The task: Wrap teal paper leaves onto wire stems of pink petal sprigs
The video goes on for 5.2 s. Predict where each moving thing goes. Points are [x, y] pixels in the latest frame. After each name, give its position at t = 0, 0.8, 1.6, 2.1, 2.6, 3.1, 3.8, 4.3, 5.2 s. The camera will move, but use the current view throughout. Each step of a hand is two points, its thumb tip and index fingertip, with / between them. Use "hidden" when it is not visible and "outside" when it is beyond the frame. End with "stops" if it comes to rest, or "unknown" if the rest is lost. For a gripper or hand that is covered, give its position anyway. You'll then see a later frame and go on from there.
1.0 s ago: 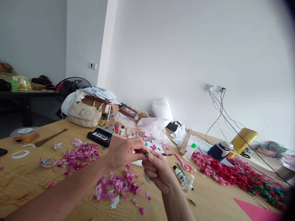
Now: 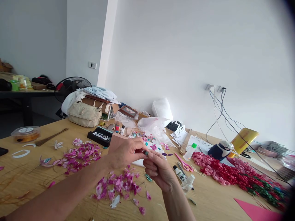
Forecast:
left hand: [146, 155]/[149, 154] [146, 154]/[147, 154] [145, 156]/[146, 157] [144, 154]/[143, 155] [142, 154]/[141, 158] [141, 154]/[141, 156] [146, 156]/[150, 154] [146, 155]/[148, 153] [143, 154]/[143, 156]
right hand: [148, 154]/[148, 158] [146, 153]/[146, 157] [143, 154]/[143, 159] [143, 152]/[143, 157] [140, 155]/[142, 159] [142, 152]/[143, 158] [146, 152]/[145, 155] [149, 152]/[148, 156] [143, 153]/[142, 158]

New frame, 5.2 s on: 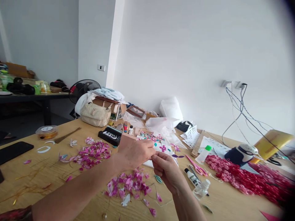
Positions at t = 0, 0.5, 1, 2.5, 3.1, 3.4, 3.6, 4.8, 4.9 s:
left hand: [154, 155]/[153, 157] [153, 156]/[153, 156] [152, 156]/[154, 155] [160, 155]/[161, 157] [161, 157]/[162, 155] [160, 157]/[159, 155] [161, 157]/[161, 155] [163, 158]/[165, 154] [162, 159]/[163, 156]
right hand: [153, 154]/[153, 158] [154, 153]/[154, 158] [152, 153]/[152, 159] [160, 155]/[161, 160] [161, 154]/[162, 161] [159, 153]/[158, 160] [159, 153]/[158, 158] [164, 152]/[162, 157] [161, 153]/[160, 158]

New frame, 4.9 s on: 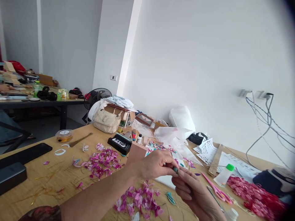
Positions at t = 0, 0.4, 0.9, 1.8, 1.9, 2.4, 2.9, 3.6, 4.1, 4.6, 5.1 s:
teal leaf on thin wire: [176, 170] [177, 171] [176, 171] [173, 168] [173, 168] [173, 169] [174, 172] [169, 170] [168, 169] [175, 166] [173, 167]
left hand: [177, 175]/[178, 172] [177, 174]/[178, 172] [176, 172]/[178, 172] [167, 170]/[167, 172] [173, 172]/[175, 172] [173, 172]/[175, 173] [173, 173]/[175, 176] [170, 172]/[170, 176] [170, 172]/[171, 176] [177, 170]/[176, 170] [174, 173]/[173, 167]
right hand: [177, 169]/[175, 174] [177, 170]/[176, 174] [179, 170]/[178, 174] [170, 170]/[172, 175] [176, 170]/[175, 174] [175, 171]/[175, 174] [175, 172]/[174, 175] [173, 173]/[171, 176] [172, 171]/[172, 175] [177, 167]/[176, 170] [176, 167]/[173, 172]

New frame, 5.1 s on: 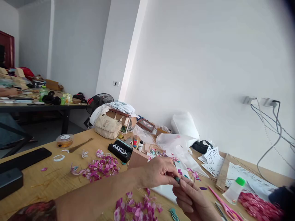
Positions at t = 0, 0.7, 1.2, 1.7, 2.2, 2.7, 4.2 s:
teal leaf on thin wire: [177, 179] hidden hidden hidden hidden hidden [159, 207]
left hand: [178, 187]/[178, 179] [165, 204]/[163, 205] [159, 220]/[152, 220] outside outside outside [156, 207]/[155, 212]
right hand: [180, 180]/[177, 185] [164, 201]/[163, 207] [158, 216]/[156, 220] outside outside outside [170, 210]/[168, 216]

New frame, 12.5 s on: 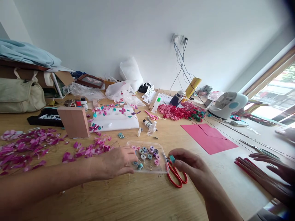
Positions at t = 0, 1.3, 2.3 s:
clear plastic bobbin box: [147, 158] [143, 146] [143, 155]
light teal thread bobbin: [172, 159] [160, 187] [160, 187]
blue-teal thread bobbin: [134, 152] [134, 152] [135, 145]
left hand: [136, 168]/[138, 165] [120, 154]/[122, 163] [122, 163]/[122, 172]
right hand: [174, 160]/[171, 157] [168, 156]/[167, 150] [137, 148]/[133, 145]

